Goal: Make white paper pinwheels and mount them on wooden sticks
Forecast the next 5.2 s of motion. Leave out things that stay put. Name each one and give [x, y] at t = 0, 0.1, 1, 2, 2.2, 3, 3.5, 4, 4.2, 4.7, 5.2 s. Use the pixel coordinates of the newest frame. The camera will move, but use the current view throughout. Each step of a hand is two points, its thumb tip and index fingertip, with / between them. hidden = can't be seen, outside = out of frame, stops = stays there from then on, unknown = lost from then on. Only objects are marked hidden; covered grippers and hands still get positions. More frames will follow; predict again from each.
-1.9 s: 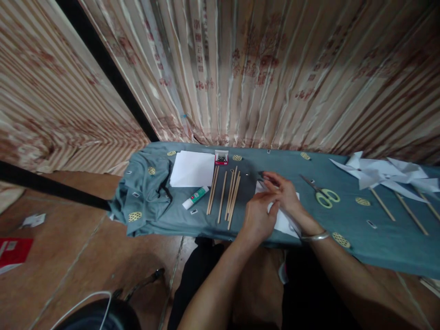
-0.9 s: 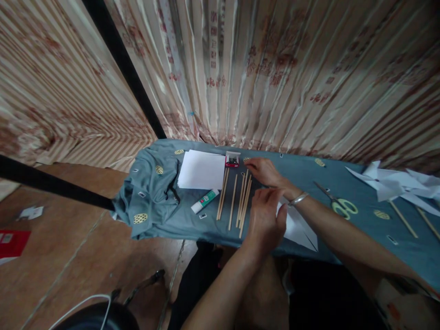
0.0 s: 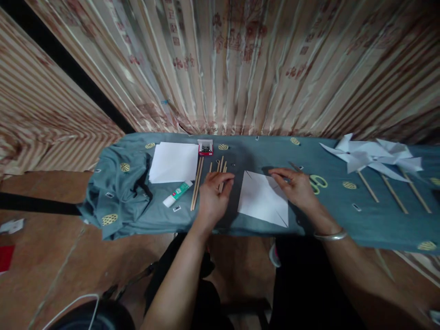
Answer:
green and white glue stick: [179, 192] [179, 192] [224, 196] [296, 178] [294, 179] [281, 184] [286, 181] [278, 185] [278, 185] [274, 184] [273, 187]
white glue stick cap: [168, 201] [168, 201] [219, 215] [248, 197] hidden hidden hidden hidden hidden hidden hidden
left hand: [228, 181]/[234, 179] [208, 181]/[211, 177] [223, 201]/[225, 203] [264, 195]/[263, 192] [252, 202]/[263, 196] [259, 211]/[270, 201] [262, 208]/[270, 202] stops
right hand: [273, 175]/[267, 174] [273, 178]/[266, 177] [249, 196]/[241, 193] [296, 173]/[291, 174] [282, 183]/[282, 179] [269, 191]/[270, 187] [272, 188]/[273, 186] [267, 190]/[271, 192] [267, 189]/[271, 192] [263, 191]/[266, 191] [263, 194]/[266, 193]

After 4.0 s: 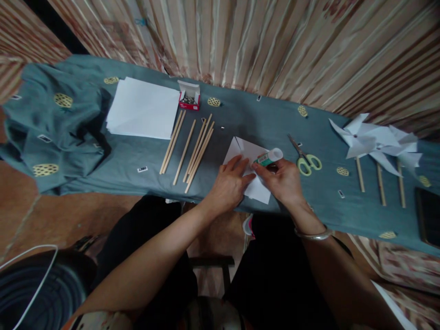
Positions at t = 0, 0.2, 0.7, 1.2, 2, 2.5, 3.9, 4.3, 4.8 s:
green and white glue stick: [267, 159] [266, 159] [261, 157] [260, 161] [265, 163] [266, 162] [249, 157] [233, 154] [175, 138]
white glue stick cap: hidden hidden hidden hidden hidden hidden [228, 167] [209, 162] [187, 158]
left hand: [241, 183]/[254, 176] [241, 184]/[254, 176] [242, 182]/[256, 175] [242, 182]/[254, 178] [242, 185]/[256, 176] [244, 184]/[255, 177] [228, 146]/[239, 150] [226, 154]/[229, 147] [174, 145]/[176, 134]
right hand: [252, 163]/[257, 166] [252, 161]/[257, 166] [248, 163]/[251, 164] [246, 166]/[251, 167] [252, 170]/[255, 168] [254, 168]/[256, 165] [243, 160]/[242, 158] [221, 162]/[223, 159] [245, 159]/[243, 153]

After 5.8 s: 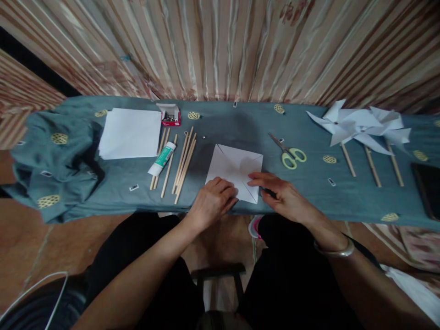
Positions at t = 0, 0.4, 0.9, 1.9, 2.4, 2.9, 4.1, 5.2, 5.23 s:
left hand: [236, 198]/[236, 194] [233, 193]/[236, 188] [230, 191]/[236, 177] [232, 191]/[238, 186] [232, 191]/[238, 186] [232, 191]/[238, 185] [228, 193]/[234, 179] [224, 188]/[228, 179] [224, 188]/[229, 179]
right hand: [262, 193]/[246, 186] [248, 185]/[245, 185] [243, 183]/[243, 177] [243, 181]/[234, 180] [243, 181]/[234, 177] [242, 181]/[231, 177] [251, 158]/[248, 150] [241, 193]/[234, 187] [241, 193]/[234, 187]

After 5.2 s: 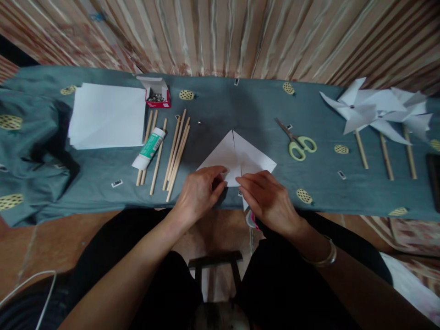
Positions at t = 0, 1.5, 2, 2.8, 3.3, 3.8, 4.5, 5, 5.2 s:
left hand: [223, 182]/[228, 173] [229, 183]/[236, 176] [231, 184]/[236, 182] [229, 182]/[235, 180] [229, 182]/[235, 179] [229, 182]/[235, 180] [231, 188]/[236, 183] stops
right hand: [243, 189]/[235, 182] [244, 187]/[234, 181] [245, 189]/[237, 186] [243, 189]/[236, 183] [244, 186]/[231, 177] [245, 184]/[231, 174] [246, 176]/[232, 174] [246, 177]/[231, 172] [247, 174]/[232, 170]

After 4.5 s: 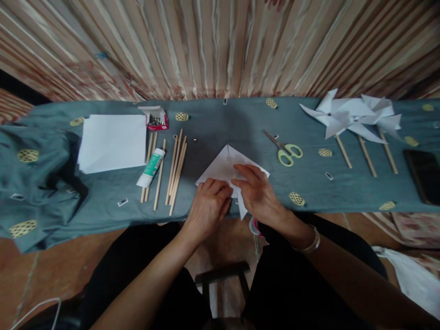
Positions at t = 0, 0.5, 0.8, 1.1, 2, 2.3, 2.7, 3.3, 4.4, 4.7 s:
right hand: [242, 186]/[229, 184] [243, 186]/[228, 183] [242, 183]/[229, 181] [259, 196]/[242, 182] [267, 177]/[267, 169] [261, 179]/[262, 172] [265, 179]/[257, 166] [250, 179]/[246, 178] [238, 180]/[235, 180] [238, 180]/[236, 178]

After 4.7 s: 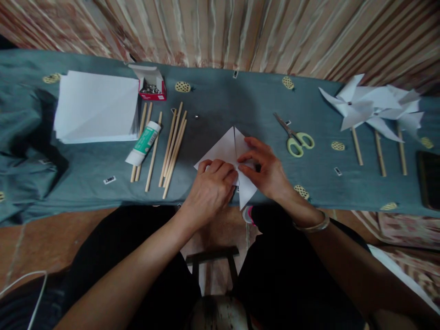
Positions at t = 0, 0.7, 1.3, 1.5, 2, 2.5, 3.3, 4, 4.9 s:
right hand: [240, 167]/[238, 164] [240, 167]/[240, 165] [242, 167]/[235, 173] [246, 172]/[235, 173] [245, 176]/[234, 170] [239, 174]/[230, 173] [246, 173]/[232, 170] [253, 173]/[239, 167] [254, 171]/[240, 166]

